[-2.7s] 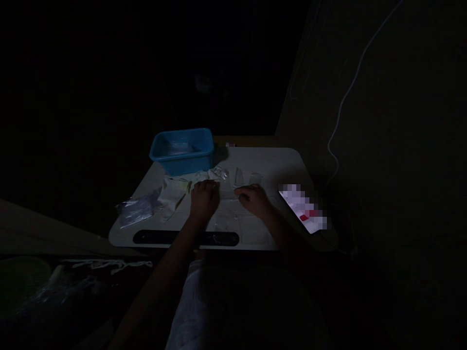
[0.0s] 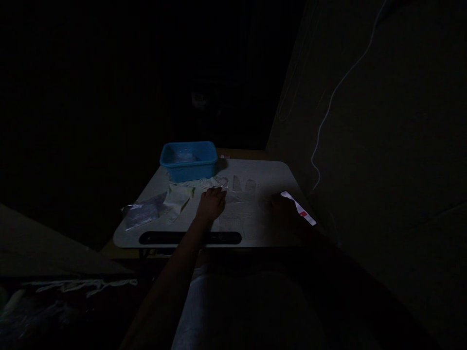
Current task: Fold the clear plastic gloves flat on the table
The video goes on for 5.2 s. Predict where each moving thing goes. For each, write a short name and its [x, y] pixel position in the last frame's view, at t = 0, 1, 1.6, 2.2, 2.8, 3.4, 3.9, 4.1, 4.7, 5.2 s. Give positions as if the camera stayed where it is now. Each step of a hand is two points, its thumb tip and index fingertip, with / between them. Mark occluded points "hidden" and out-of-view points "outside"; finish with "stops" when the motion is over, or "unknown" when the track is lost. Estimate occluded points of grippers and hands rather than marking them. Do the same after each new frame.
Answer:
left hand: [223, 199]/[226, 192] [223, 199]/[225, 192] [226, 199]/[227, 192] [228, 201]/[228, 196] [227, 200]/[228, 195] [227, 201]/[228, 196] [227, 204]/[231, 198] [227, 242]/[234, 219] [229, 240]/[237, 233] [228, 208]/[228, 214]
right hand: [273, 202]/[274, 203] [258, 211]/[259, 191] [247, 214]/[239, 208] [244, 214]/[238, 210] [245, 215]/[238, 211] [245, 215]/[239, 211] [247, 213]/[240, 209] [246, 213]/[239, 210] [256, 219]/[244, 215] [256, 213]/[246, 211]

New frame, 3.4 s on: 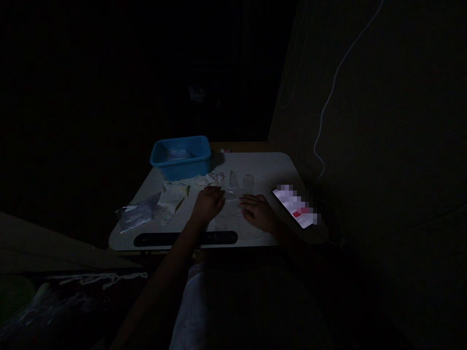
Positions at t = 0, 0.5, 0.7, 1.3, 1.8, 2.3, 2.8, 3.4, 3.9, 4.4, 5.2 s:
left hand: [224, 199]/[225, 193] [223, 201]/[228, 196] [224, 241]/[230, 217] [225, 239]/[233, 232] [221, 207]/[223, 212] [215, 194]/[215, 200] [212, 196]/[209, 195] [216, 214]/[212, 214] [214, 212]/[210, 210] [212, 216]/[210, 210] [209, 216]/[208, 208]
right hand: [242, 212]/[236, 208] [244, 211]/[237, 206] [244, 210]/[237, 208] [255, 216]/[242, 212] [253, 211]/[243, 208] [256, 196]/[237, 207] [244, 207]/[242, 205] [251, 207]/[247, 204] [254, 207]/[250, 197] [253, 203]/[250, 196] [252, 212]/[250, 195]

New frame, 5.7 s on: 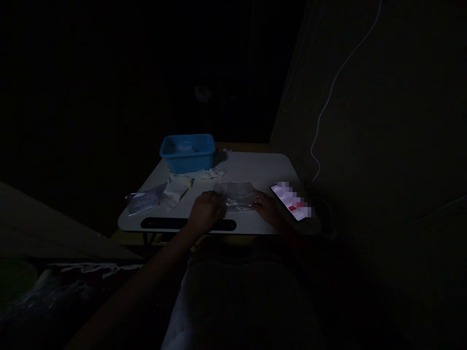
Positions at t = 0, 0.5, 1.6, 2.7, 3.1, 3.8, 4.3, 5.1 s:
clear plastic glove: [234, 196] [236, 195] [239, 185] [239, 186] [239, 188] stops
left hand: [219, 208]/[221, 197] [242, 218]/[240, 202] [237, 196]/[227, 186] [234, 198]/[225, 187] [234, 200]/[225, 189] [234, 202]/[224, 190] [233, 203]/[224, 191] [238, 192]/[240, 182]
right hand: [252, 204]/[249, 192] [255, 203]/[254, 187] [245, 199]/[249, 188] [242, 195]/[251, 185] [242, 196]/[240, 186] [244, 192]/[252, 183] stops

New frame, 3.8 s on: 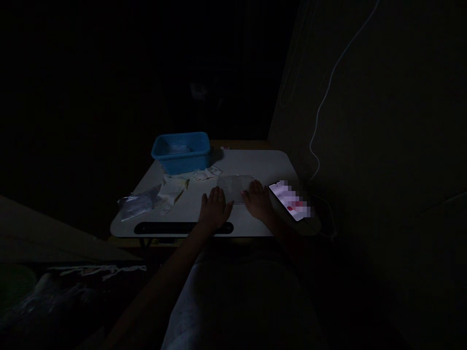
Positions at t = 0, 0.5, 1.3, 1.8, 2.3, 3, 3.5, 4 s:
left hand: [231, 203]/[221, 190] [230, 203]/[221, 191] [235, 192]/[238, 182] unknown

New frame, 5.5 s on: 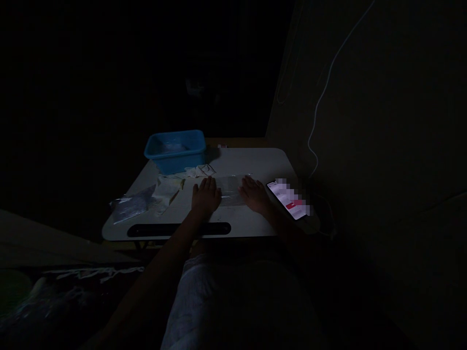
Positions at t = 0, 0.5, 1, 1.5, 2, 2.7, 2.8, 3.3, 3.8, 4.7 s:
left hand: [219, 189]/[215, 179] [215, 187]/[215, 179] [218, 207]/[218, 207] [219, 206]/[216, 207] [216, 204]/[216, 204] [222, 205]/[220, 204] [221, 200]/[223, 198] [199, 171]/[220, 189] [224, 193]/[221, 195] [215, 183]/[215, 183]
right hand: [239, 189]/[241, 180] [247, 188]/[242, 182] [251, 197]/[243, 190] [239, 208]/[236, 199] [234, 207]/[232, 201] [236, 202]/[234, 200] [237, 199]/[235, 200] [240, 186]/[242, 191] [243, 187]/[246, 189] [247, 182]/[246, 186]

